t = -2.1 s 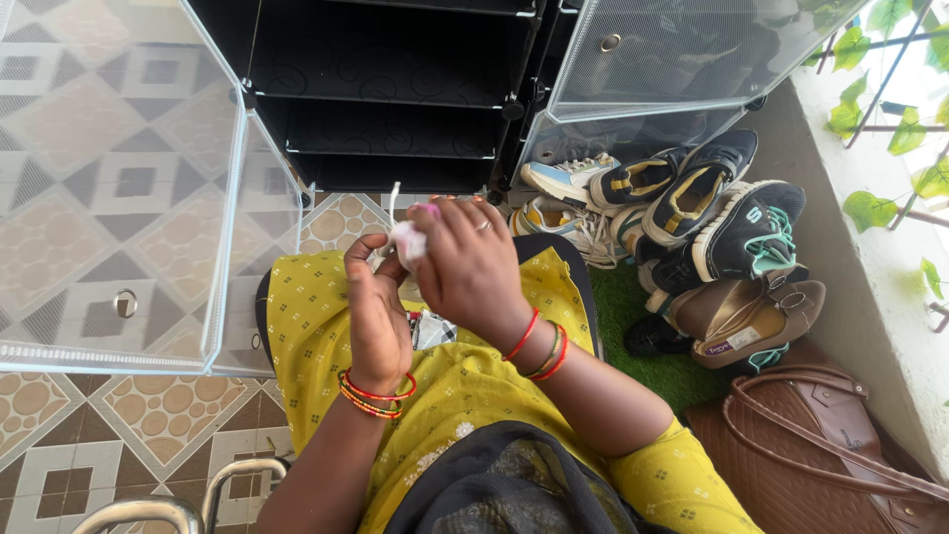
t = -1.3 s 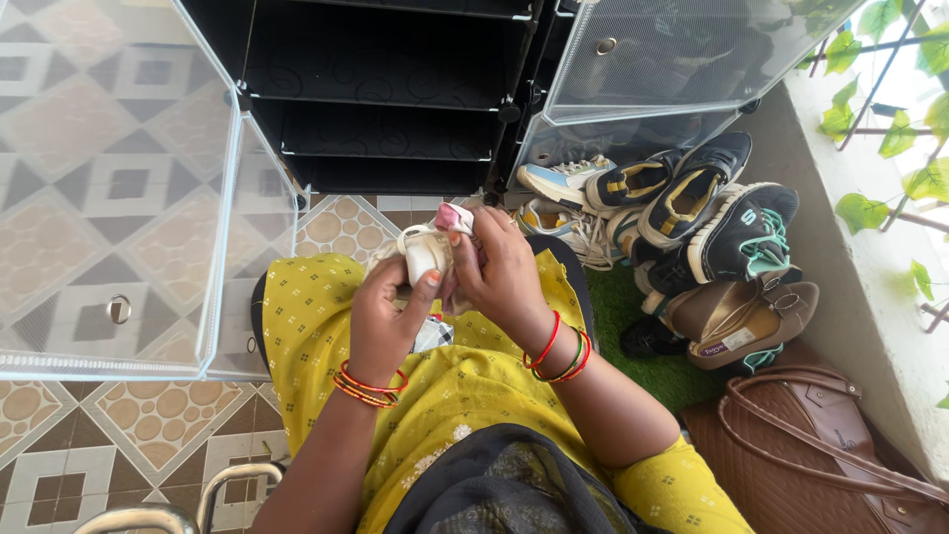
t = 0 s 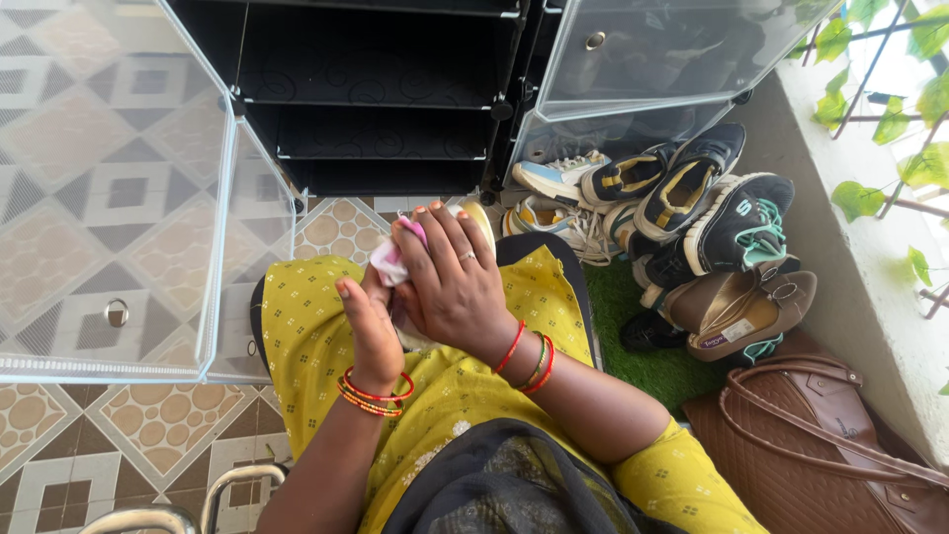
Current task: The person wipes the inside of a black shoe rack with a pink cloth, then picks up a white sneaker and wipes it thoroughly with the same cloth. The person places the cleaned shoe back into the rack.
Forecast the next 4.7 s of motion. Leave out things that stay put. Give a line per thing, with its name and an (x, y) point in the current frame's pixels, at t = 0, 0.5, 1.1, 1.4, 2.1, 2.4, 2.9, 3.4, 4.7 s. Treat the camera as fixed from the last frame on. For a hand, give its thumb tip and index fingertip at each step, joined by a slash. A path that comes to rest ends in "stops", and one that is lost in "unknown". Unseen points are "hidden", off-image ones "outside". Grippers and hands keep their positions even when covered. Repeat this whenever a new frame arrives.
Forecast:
white sneaker: (452, 237) (440, 238) (401, 295) (414, 272) (405, 295) (379, 271) (385, 269) (407, 254) (463, 164)
pink cloth: (397, 255) (394, 263) (416, 294) (385, 273) (460, 287) (401, 292) (420, 292) (398, 296) (481, 274)
left hand: (336, 282)/(403, 240) (334, 287)/(401, 241) (345, 280)/(405, 253) (328, 281)/(359, 247) (376, 275)/(381, 252) (366, 272)/(377, 259) (363, 268)/(377, 262) (363, 264)/(381, 265) (454, 297)/(448, 264)
right hand: (399, 282)/(405, 230) (391, 298)/(394, 249) (404, 281)/(413, 238) (394, 317)/(388, 254) (459, 234)/(446, 224) (405, 330)/(408, 269) (414, 315)/(422, 279) (405, 324)/(403, 291) (458, 293)/(476, 268)

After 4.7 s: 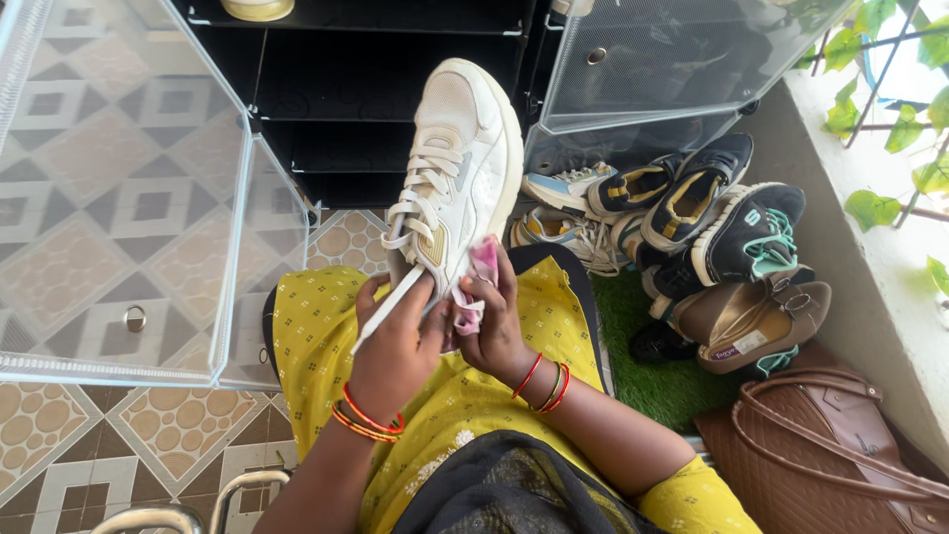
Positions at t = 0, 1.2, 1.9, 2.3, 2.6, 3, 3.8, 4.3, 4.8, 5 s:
white sneaker: (457, 178) (439, 198) (444, 203) (464, 236) (494, 258) (475, 235) (463, 243) (478, 258) (454, 234) (479, 234)
pink cloth: (476, 285) (460, 269) (423, 285) (483, 207) (514, 169) (539, 182) (536, 205) (537, 196) (457, 268) (461, 297)
left hand: (448, 308)/(442, 275) (432, 323)/(427, 304) (421, 330)/(429, 312) (446, 338)/(455, 308) (446, 349)/(464, 322) (410, 309)/(411, 295) (383, 294)/(411, 267) (413, 307)/(446, 281) (365, 308)/(448, 269) (377, 311)/(449, 283)
right hand: (454, 304)/(471, 279) (462, 263)/(459, 213) (422, 312)/(420, 246) (489, 199)/(508, 139) (504, 175)/(522, 132) (534, 183)/(552, 149) (536, 208)/(555, 171) (537, 194)/(541, 162) (455, 297)/(451, 272) (455, 340)/(445, 301)

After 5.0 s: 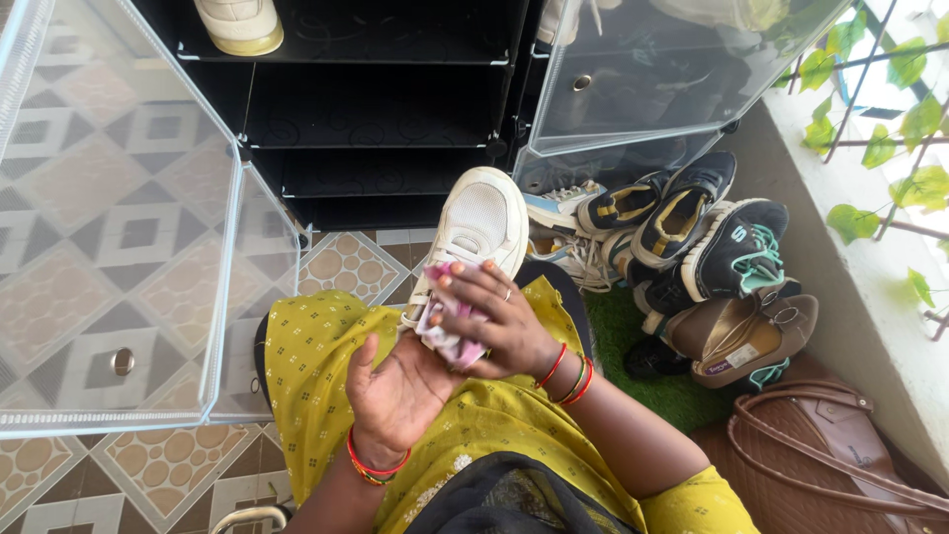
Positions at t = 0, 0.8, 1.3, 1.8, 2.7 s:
white sneaker: (469, 252) (458, 271) (435, 292) (417, 283) (420, 273)
pink cloth: (452, 314) (444, 279) (491, 229) (410, 310) (307, 332)
left hand: (367, 332)/(440, 301) (400, 359)/(444, 305) (463, 387)/(455, 314) (473, 371)/(455, 326) (463, 352)/(447, 301)
right hand: (447, 358)/(436, 320) (452, 306)/(436, 283) (492, 245)/(478, 224) (427, 321)/(404, 304) (339, 384)/(306, 358)

